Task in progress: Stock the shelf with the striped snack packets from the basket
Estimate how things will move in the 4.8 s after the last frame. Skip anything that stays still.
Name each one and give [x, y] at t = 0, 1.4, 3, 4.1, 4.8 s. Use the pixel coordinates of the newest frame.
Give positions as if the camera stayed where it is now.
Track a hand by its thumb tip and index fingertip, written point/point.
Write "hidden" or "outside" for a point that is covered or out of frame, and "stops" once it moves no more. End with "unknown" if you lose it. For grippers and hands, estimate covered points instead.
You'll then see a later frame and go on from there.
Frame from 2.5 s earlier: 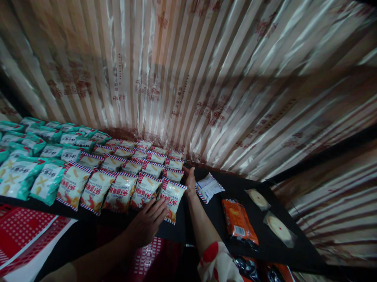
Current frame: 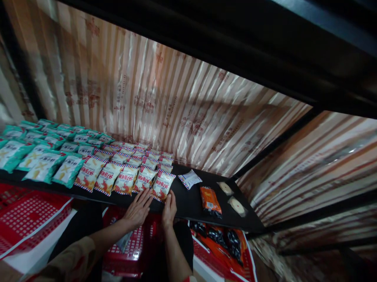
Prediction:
left hand: [147, 207]/[155, 196] [146, 201]/[153, 190] [157, 198]/[163, 189] [156, 198]/[163, 190] [152, 200]/[158, 190]
right hand: [170, 196]/[170, 191] [166, 196]/[169, 188] [181, 170]/[174, 167] [185, 168]/[176, 166] [175, 195]/[175, 187]

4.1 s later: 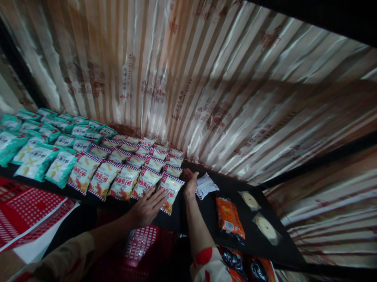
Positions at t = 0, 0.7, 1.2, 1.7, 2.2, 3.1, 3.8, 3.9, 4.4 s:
left hand: [158, 210]/[167, 201] [152, 213]/[161, 201] [140, 213]/[148, 199] [143, 213]/[149, 197] [139, 213]/[147, 200] [120, 217]/[124, 201] [113, 210]/[116, 194] [109, 204]/[111, 188] [111, 198]/[111, 182]
right hand: [198, 173]/[186, 168] [183, 213]/[183, 199] [147, 210]/[148, 196] [148, 201]/[148, 189] [169, 204]/[177, 197] [138, 214]/[141, 199] [122, 211]/[124, 196] [119, 209]/[122, 194] [121, 203]/[125, 188]

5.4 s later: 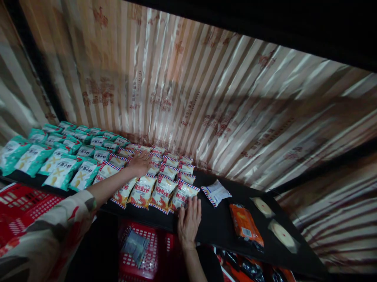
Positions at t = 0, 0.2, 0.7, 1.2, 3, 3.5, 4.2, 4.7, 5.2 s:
striped snack packet with white back: [216, 193] [216, 193] [216, 193] [216, 193] [216, 193] [216, 193] [221, 193] [214, 191] [209, 205]
left hand: [151, 164]/[152, 159] [150, 164]/[149, 162] [155, 156]/[155, 154] [157, 154]/[157, 153] [179, 220]/[186, 212] [179, 220]/[185, 211] [179, 222]/[185, 213] [178, 220]/[185, 212] [178, 225]/[185, 214]
right hand: [182, 209]/[189, 197] [184, 208]/[192, 196] [184, 209]/[192, 197] [184, 209]/[191, 197] [206, 175]/[194, 168] unknown

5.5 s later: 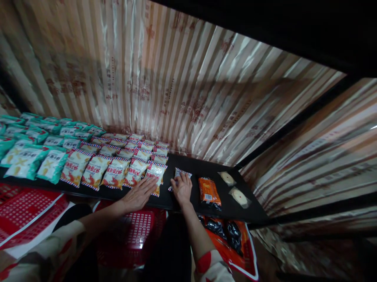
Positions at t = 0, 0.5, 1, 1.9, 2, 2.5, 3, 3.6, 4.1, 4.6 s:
left hand: [149, 194]/[158, 186] [158, 147]/[160, 149] [155, 149]/[157, 150] [156, 147]/[156, 147] [156, 146]/[156, 146] [155, 146]/[154, 148] [155, 157]/[154, 158] [156, 151]/[156, 154] stops
right hand: [173, 181]/[174, 181] [174, 163]/[172, 160] [165, 163]/[163, 162] [165, 163]/[166, 161] [165, 162]/[166, 161] [165, 163]/[165, 162] [165, 163]/[166, 162] [167, 164]/[166, 161] [167, 168]/[165, 167] [162, 174]/[162, 176]

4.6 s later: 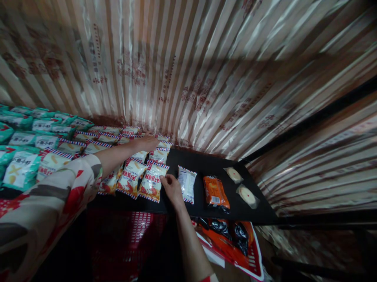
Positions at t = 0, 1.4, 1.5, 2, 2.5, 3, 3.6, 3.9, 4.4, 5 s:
striped shrimp snack packet: [153, 181] [159, 172] [157, 170] [150, 174] stops
striped shrimp snack packet: [131, 177] [131, 177] [131, 177] [129, 175] [132, 171] stops
left hand: [153, 147]/[153, 150] [143, 178]/[149, 177] [136, 193]/[144, 191] [129, 195]/[137, 195] [137, 195]/[142, 184] [138, 193]/[143, 181] [138, 194]/[143, 183] stops
right hand: [162, 176]/[162, 178] [162, 175]/[165, 172] [163, 177]/[168, 172] [156, 152]/[153, 147] [140, 137]/[137, 132] [140, 136]/[140, 137] [145, 133]/[146, 135] [143, 135]/[142, 134] [138, 146]/[136, 147] [139, 143]/[138, 143]

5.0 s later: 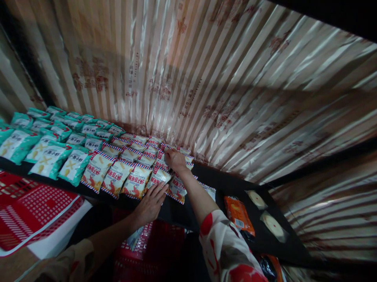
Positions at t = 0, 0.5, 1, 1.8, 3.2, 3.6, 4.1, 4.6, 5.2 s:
left hand: [161, 203]/[167, 194] [160, 204]/[168, 193] [147, 215]/[157, 201] [149, 213]/[155, 197] [149, 204]/[157, 191] [149, 205]/[156, 192] [152, 203]/[157, 189] [153, 201]/[158, 187] [153, 208]/[162, 193]
right hand: [167, 155]/[165, 154] [174, 186]/[172, 183] [162, 198]/[162, 190] [160, 196]/[161, 189] [161, 192]/[162, 184] [167, 198]/[169, 187] [181, 194]/[190, 188] stops

